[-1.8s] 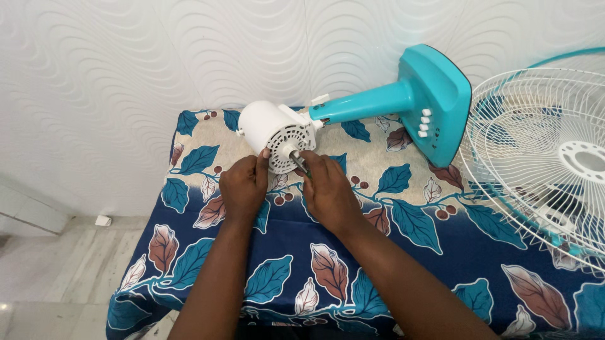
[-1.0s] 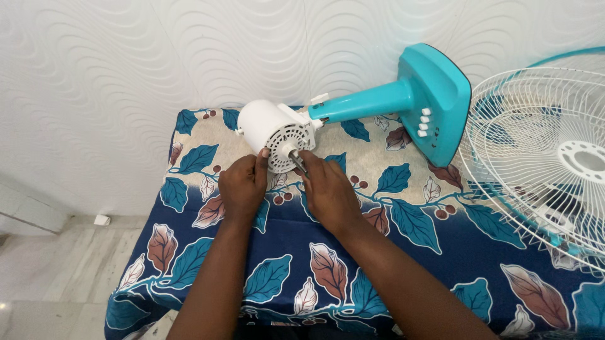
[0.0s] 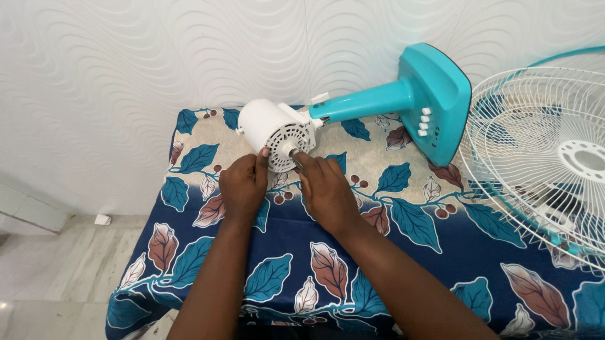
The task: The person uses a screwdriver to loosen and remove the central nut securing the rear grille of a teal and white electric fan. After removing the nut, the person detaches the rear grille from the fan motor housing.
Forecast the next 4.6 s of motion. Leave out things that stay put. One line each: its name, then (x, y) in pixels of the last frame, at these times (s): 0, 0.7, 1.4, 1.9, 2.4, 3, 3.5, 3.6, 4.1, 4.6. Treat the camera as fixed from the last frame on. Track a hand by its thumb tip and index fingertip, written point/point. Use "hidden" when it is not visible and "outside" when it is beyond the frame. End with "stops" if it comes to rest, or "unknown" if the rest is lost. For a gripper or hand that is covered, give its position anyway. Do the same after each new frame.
left hand: (267, 151)/(258, 173) (267, 151)/(258, 173) (277, 153)/(258, 162) stops
right hand: (300, 177)/(297, 153) (304, 182)/(308, 147) (307, 180)/(309, 152) (303, 175)/(312, 160) (312, 176)/(311, 167) (305, 178)/(307, 168) (305, 179)/(301, 156) stops

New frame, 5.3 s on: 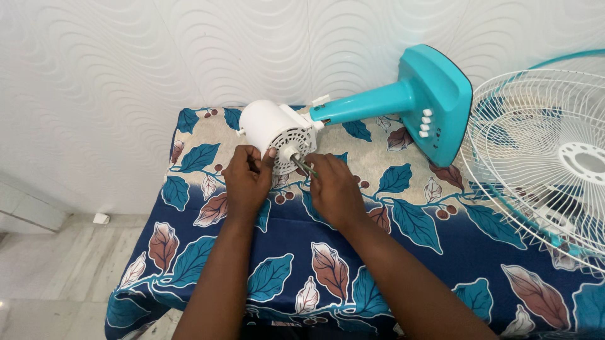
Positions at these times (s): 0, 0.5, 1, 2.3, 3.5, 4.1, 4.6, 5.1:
green-handled screwdriver: (310, 170) (316, 174) (318, 168) (322, 166) (311, 169) (314, 170) (306, 166) (307, 167)
left hand: (273, 151)/(260, 159) (267, 149)/(257, 156) (260, 144)/(252, 151) (291, 161)/(268, 123) (293, 162)/(272, 127) (291, 163)/(273, 127) (291, 165)/(275, 129) (287, 165)/(279, 132)
right hand: (314, 177)/(309, 159) (315, 179)/(317, 168) (301, 178)/(315, 157) (313, 168)/(318, 160) (305, 173)/(307, 168) (304, 173)/(312, 158) (311, 167)/(314, 154) (309, 168)/(313, 153)

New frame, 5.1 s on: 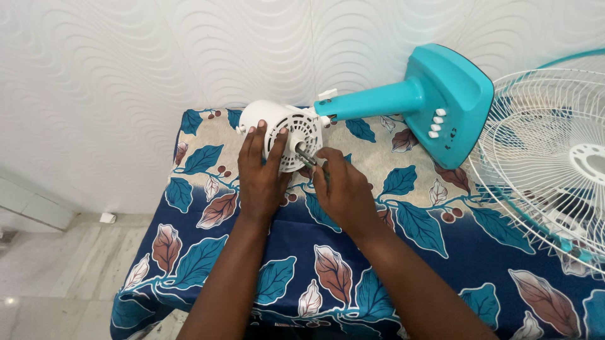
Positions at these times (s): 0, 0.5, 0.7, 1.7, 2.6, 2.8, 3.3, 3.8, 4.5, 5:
left hand: (292, 165)/(284, 132) (293, 163)/(285, 132) (294, 164)/(284, 132) (290, 165)/(284, 132) (299, 167)/(285, 137) (297, 167)/(285, 136) (296, 166)/(284, 137) (297, 166)/(282, 137) (299, 175)/(291, 143) (299, 177)/(293, 143)
right hand: (315, 169)/(319, 153) (312, 171)/(319, 152) (308, 174)/(315, 153) (313, 178)/(309, 158) (316, 169)/(323, 168) (315, 171)/(323, 169) (313, 170)/(318, 171) (308, 170)/(315, 171) (302, 165)/(310, 161) (305, 169)/(311, 163)

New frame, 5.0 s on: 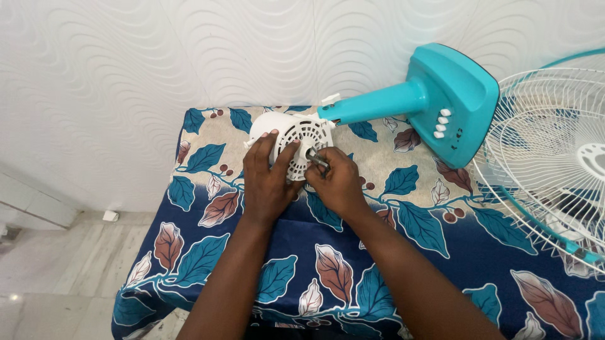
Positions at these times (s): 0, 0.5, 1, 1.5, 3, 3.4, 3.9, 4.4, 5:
green-handled screwdriver: (322, 166) (323, 166) (322, 165) (323, 167) (340, 164) (337, 169) (334, 169) (335, 167) (329, 173)
right hand: (308, 169)/(313, 163) (307, 167)/(314, 164) (308, 167)/(315, 163) (309, 167)/(313, 161) (323, 169)/(324, 163) (322, 171)/(325, 161) (319, 172)/(328, 162) (321, 163)/(340, 171) (316, 175)/(323, 170)

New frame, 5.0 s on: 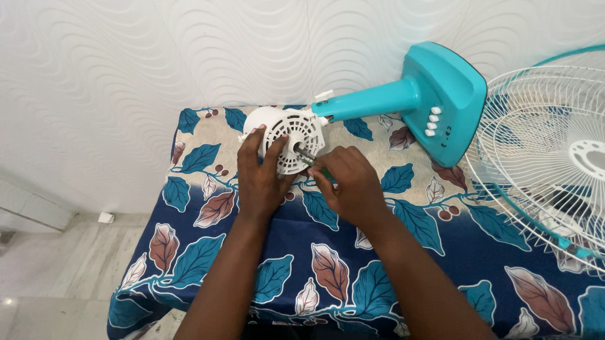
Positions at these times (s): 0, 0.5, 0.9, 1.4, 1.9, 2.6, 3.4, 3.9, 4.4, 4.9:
green-handled screwdriver: (323, 171) (324, 173) (324, 175) (308, 178) (311, 182) (308, 178) (318, 162) (333, 160) (324, 174) (321, 180)
left hand: (301, 168)/(283, 137) (298, 169)/(284, 137) (297, 168)/(281, 137) (298, 168)/(282, 137) (297, 167)/(282, 137) (301, 168)/(281, 136) (300, 168)/(284, 138) (295, 166)/(279, 134) (284, 177)/(285, 147) (276, 180)/(275, 167)
right hand: (311, 174)/(318, 169) (314, 171)/(319, 161) (315, 178)/(321, 169) (310, 193)/(313, 177) (308, 191)/(313, 176) (303, 191)/(311, 178) (301, 165)/(306, 158) (318, 167)/(322, 163) (318, 186)/(319, 176) (316, 187)/(311, 178)

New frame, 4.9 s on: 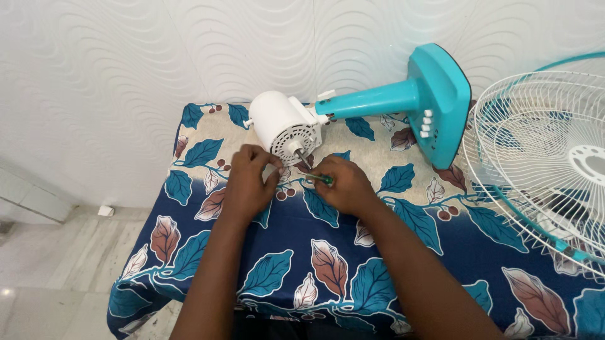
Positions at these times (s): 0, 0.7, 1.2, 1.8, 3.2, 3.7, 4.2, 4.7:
green-handled screwdriver: (320, 178) (310, 183) (305, 184) (295, 195) (300, 188) (298, 191) (296, 198) (296, 199)
left hand: (277, 176)/(277, 163) (279, 187)/(274, 184) (236, 209)/(234, 201) (253, 208)/(245, 198) (224, 210)/(220, 208) (242, 211)/(239, 205) (279, 210)/(277, 204) (246, 219)/(241, 218)
right hand: (316, 184)/(312, 175) (309, 190)/(305, 180) (308, 191)/(304, 181) (300, 200)/(291, 192) (297, 192)/(295, 187) (293, 197)/(288, 191) (285, 206)/(283, 202) (283, 207)/(282, 200)

